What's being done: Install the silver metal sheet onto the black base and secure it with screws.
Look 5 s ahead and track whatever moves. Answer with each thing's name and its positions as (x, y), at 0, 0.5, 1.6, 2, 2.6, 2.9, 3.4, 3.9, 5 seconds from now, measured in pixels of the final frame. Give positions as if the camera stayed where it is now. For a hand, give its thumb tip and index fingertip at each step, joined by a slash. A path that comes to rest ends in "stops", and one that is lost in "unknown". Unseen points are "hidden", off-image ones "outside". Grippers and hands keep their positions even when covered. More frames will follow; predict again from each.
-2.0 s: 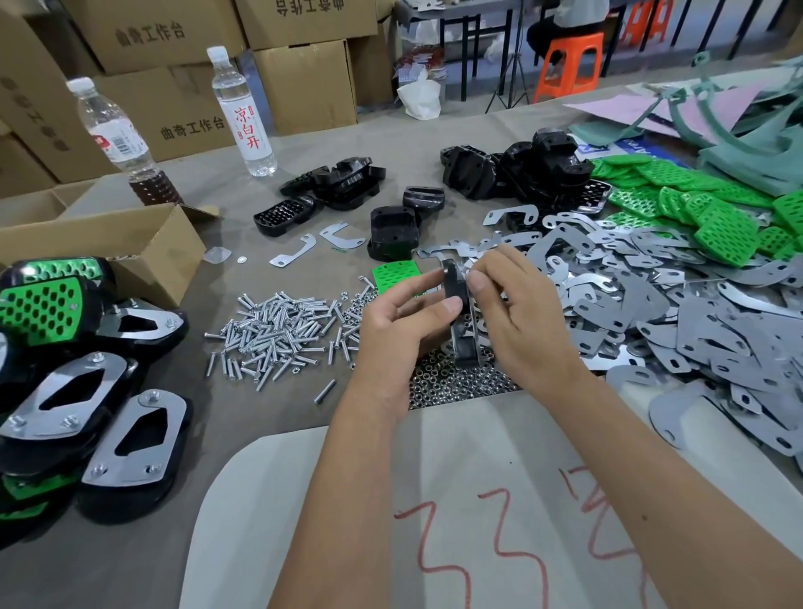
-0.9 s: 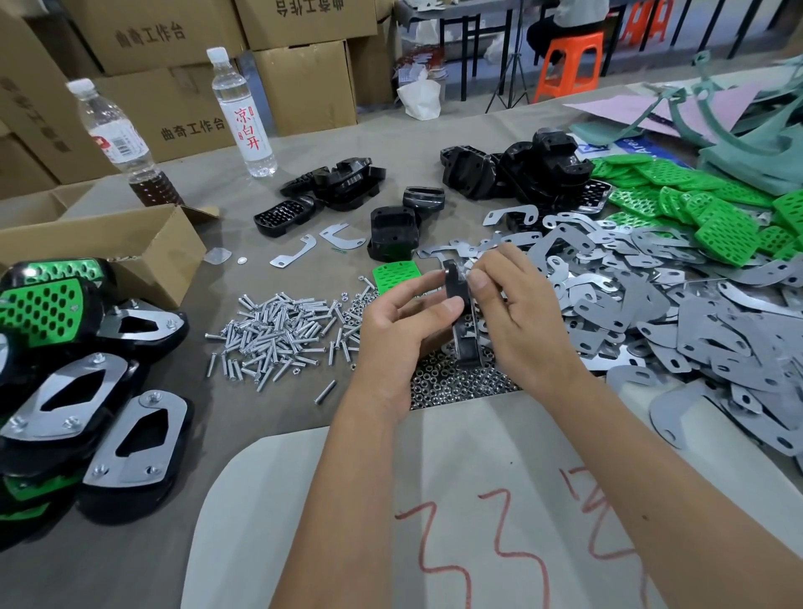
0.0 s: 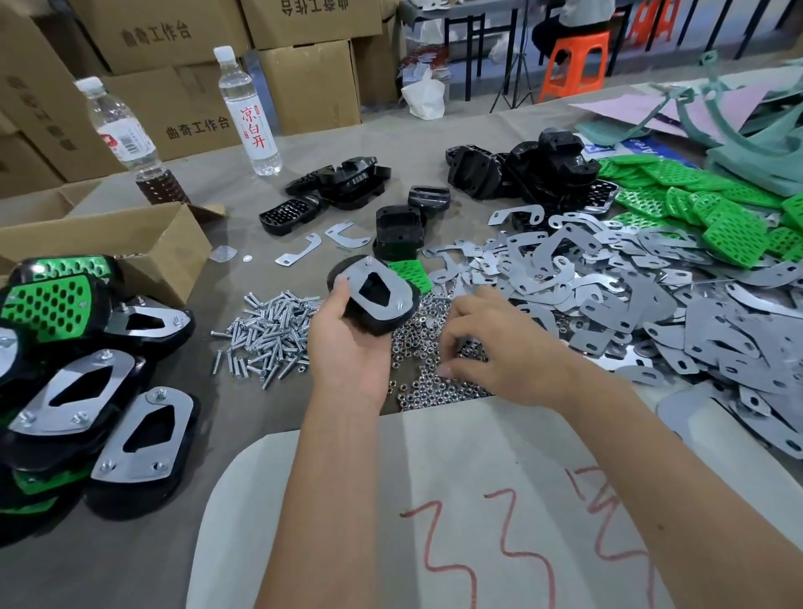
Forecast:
black base with silver metal plate: (374, 294) (406, 292) (414, 296) (418, 296) (419, 295) (426, 299) (414, 296) (395, 292) (405, 288)
small metal nut: hidden (447, 304) (442, 320) (442, 325) (445, 324) (450, 329) (442, 317) hidden hidden
left hand: (353, 284)/(370, 268) (414, 307)/(403, 274) (420, 310)/(416, 279) (425, 309)/(425, 276) (425, 309)/(428, 276) (430, 312)/(435, 280) (416, 306)/(418, 279) (401, 302)/(398, 276) (420, 300)/(405, 275)
right hand: (433, 373)/(443, 368) (446, 315)/(443, 296) (450, 325)/(445, 315) (452, 329)/(443, 321) (448, 330)/(447, 322) (447, 340)/(454, 330) (442, 333)/(452, 327) (475, 280)/(478, 330) (435, 313)/(453, 317)

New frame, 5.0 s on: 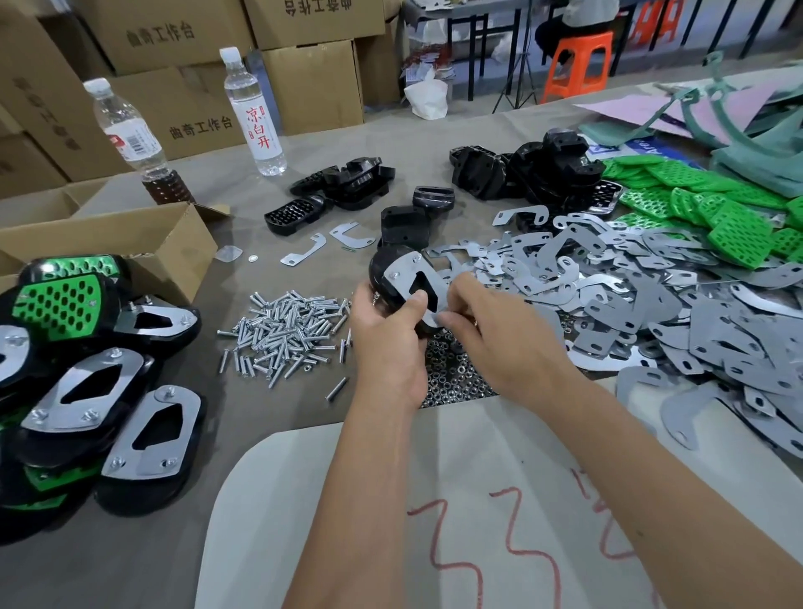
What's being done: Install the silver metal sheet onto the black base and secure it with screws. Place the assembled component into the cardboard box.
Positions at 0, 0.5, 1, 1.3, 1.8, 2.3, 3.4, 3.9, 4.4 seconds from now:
black base with silver metal plate: (410, 288) (419, 287) (446, 282) (425, 283) (426, 284) (417, 271) (42, 346) (57, 353) (57, 353)
black perforated base: (295, 215) (295, 215) (295, 215) (295, 215) (295, 215) (295, 215) (295, 215) (294, 216) (337, 255)
left hand: (426, 300)/(411, 275) (445, 296)/(411, 274) (480, 300)/(430, 262) (446, 292)/(409, 264) (451, 294)/(413, 267) (440, 303)/(387, 254) (139, 282)/(113, 255) (264, 242)/(252, 228) (330, 211)/(341, 233)
right hand: (441, 312)/(459, 316) (455, 294)/(469, 308) (488, 275)/(500, 321) (465, 298)/(473, 313) (463, 291)/(475, 311) (446, 277)/(447, 321) (184, 275)/(205, 304) (274, 244)/(280, 204) (336, 292)/(307, 209)

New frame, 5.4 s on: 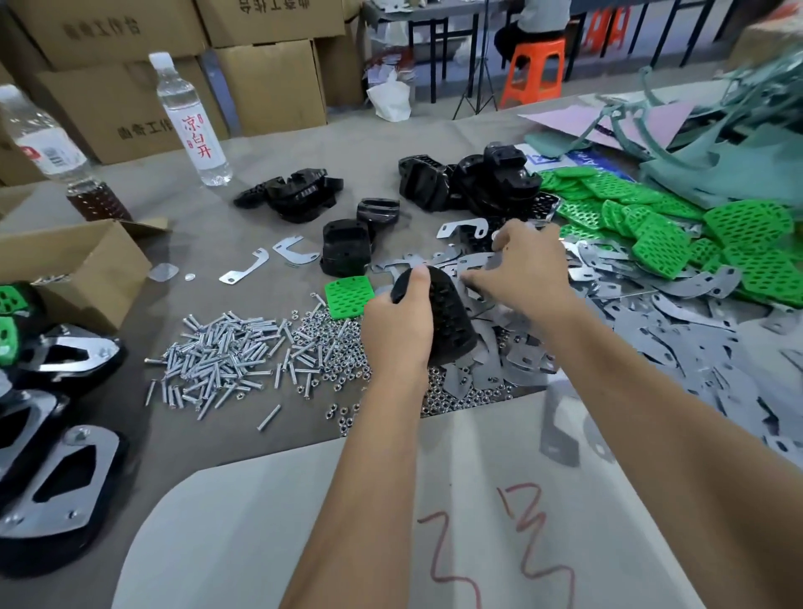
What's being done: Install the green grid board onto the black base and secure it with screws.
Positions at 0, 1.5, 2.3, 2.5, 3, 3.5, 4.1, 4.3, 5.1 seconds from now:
black perforated base: (437, 316) (318, 309) (549, 294) (467, 299) (339, 339) (349, 326) (353, 320) (350, 322) (372, 328)
green grid board: hidden hidden (621, 214) (520, 234) (371, 333) (398, 313) (367, 351) (365, 357) (384, 325)
left hand: (423, 262)/(432, 295) (283, 284)/(298, 303) (530, 268)/(528, 283) (451, 288)/(444, 291) (305, 320)/(320, 320) (307, 316)/(318, 315) (333, 314)/(341, 309) (328, 309)/(341, 316) (329, 312)/(351, 312)
right hand: (459, 272)/(497, 249) (376, 304)/(351, 304) (642, 239)/(631, 219) (524, 226)/(526, 221) (374, 322)/(367, 316) (398, 295)/(404, 304) (365, 321)/(380, 320) (362, 338)/(375, 306) (374, 319)/(391, 293)

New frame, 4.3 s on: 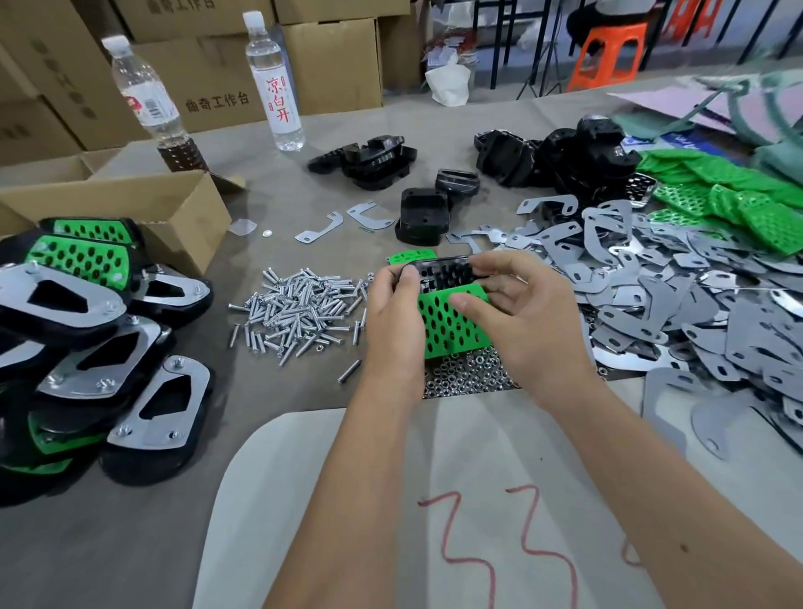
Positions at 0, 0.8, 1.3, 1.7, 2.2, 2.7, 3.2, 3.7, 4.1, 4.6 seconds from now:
black perforated base: (439, 284) (459, 292) (459, 298) (459, 300) (455, 294) (467, 290) (464, 294) (464, 296) (468, 291) (477, 293)
green grid board: (452, 320) (471, 291) (473, 296) (475, 298) (470, 291) (482, 289) (480, 295) (480, 297) (485, 291) (490, 293)
left hand: (415, 269)/(430, 277) (415, 273)/(439, 274) (416, 262)/(433, 291) (420, 266)/(440, 292) (457, 297)/(439, 278) (461, 294)/(461, 277) (456, 271)/(451, 278) (450, 275)/(452, 279) (457, 270)/(453, 269) (460, 277)/(460, 272)
right hand: (450, 301)/(467, 269) (463, 283)/(482, 258) (463, 284)/(499, 274) (470, 287)/(497, 282) (466, 277)/(506, 272) (483, 277)/(467, 269) (485, 286)/(467, 275) (482, 281)/(463, 277) (520, 251)/(473, 271) (529, 252)/(485, 264)

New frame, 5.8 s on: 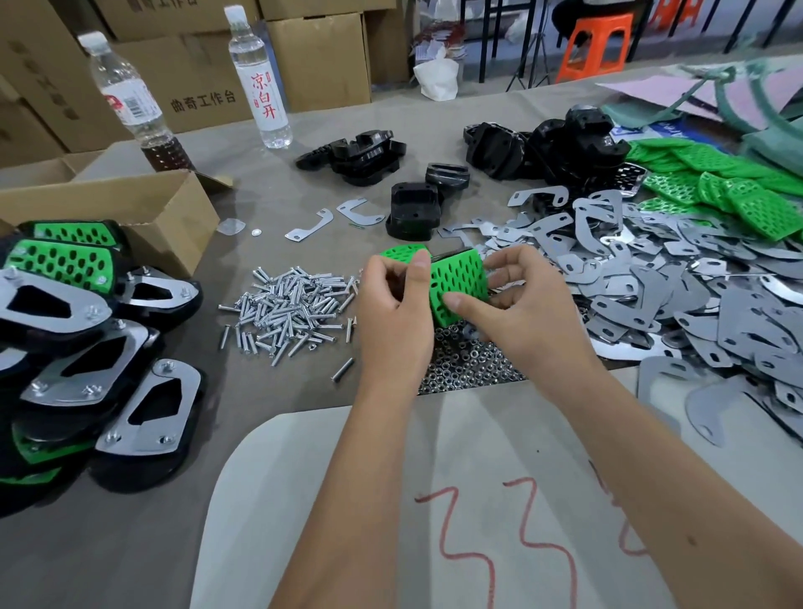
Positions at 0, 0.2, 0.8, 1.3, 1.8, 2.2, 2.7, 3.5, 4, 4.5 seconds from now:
black perforated base: (439, 286) (428, 279) (420, 289) (433, 279) (440, 285) (443, 286) (443, 289) (442, 292) (440, 282) (455, 291)
green grid board: (455, 286) (457, 288) (457, 278) (486, 256) (455, 280) (460, 280) (458, 284) (460, 286) (455, 280) (469, 289)
left hand: (418, 248)/(413, 281) (398, 246)/(399, 281) (395, 249)/(407, 280) (396, 250)/(430, 258) (393, 251)/(416, 268) (398, 252)/(416, 271) (392, 256)/(421, 266) (416, 258)/(424, 278) (439, 270)/(428, 268) (443, 296)/(441, 282)
right hand: (445, 295)/(485, 266) (465, 282)/(488, 273) (460, 282)/(465, 261) (486, 263)/(476, 252) (454, 282)/(453, 270) (456, 281)/(455, 273) (456, 284)/(455, 276) (456, 289)/(456, 281) (448, 283)/(466, 263) (474, 292)/(458, 274)

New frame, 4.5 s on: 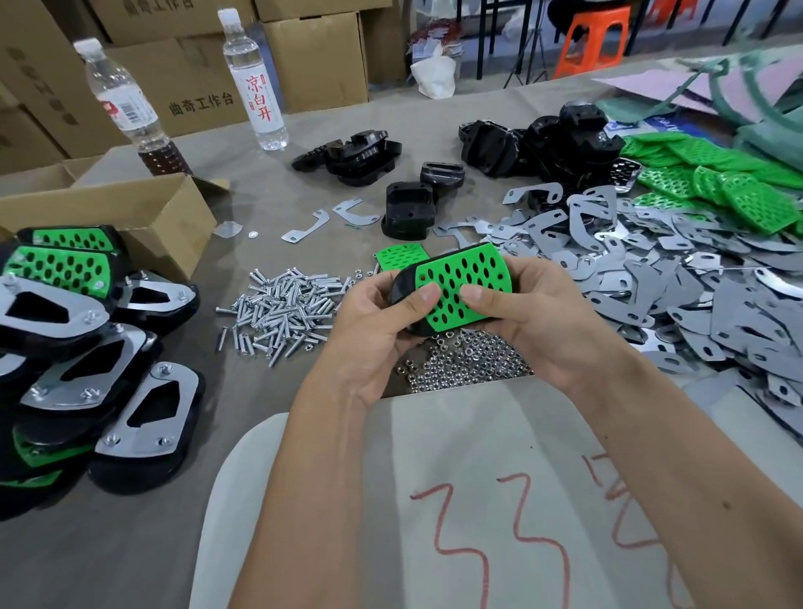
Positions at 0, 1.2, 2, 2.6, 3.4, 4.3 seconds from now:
black perforated base: (449, 290) (441, 275) (438, 279) (440, 296) (451, 310) (448, 310)
green grid board: (463, 288) (454, 273) (452, 279) (453, 296) stops
left hand: (437, 295)/(435, 281) (441, 277)/(436, 259) (445, 281)/(428, 262) (447, 270)/(434, 263) (438, 269)/(432, 272) (424, 276)/(427, 271)
right hand: (467, 290)/(451, 273) (500, 241)/(454, 261) (473, 270)/(449, 259) stops

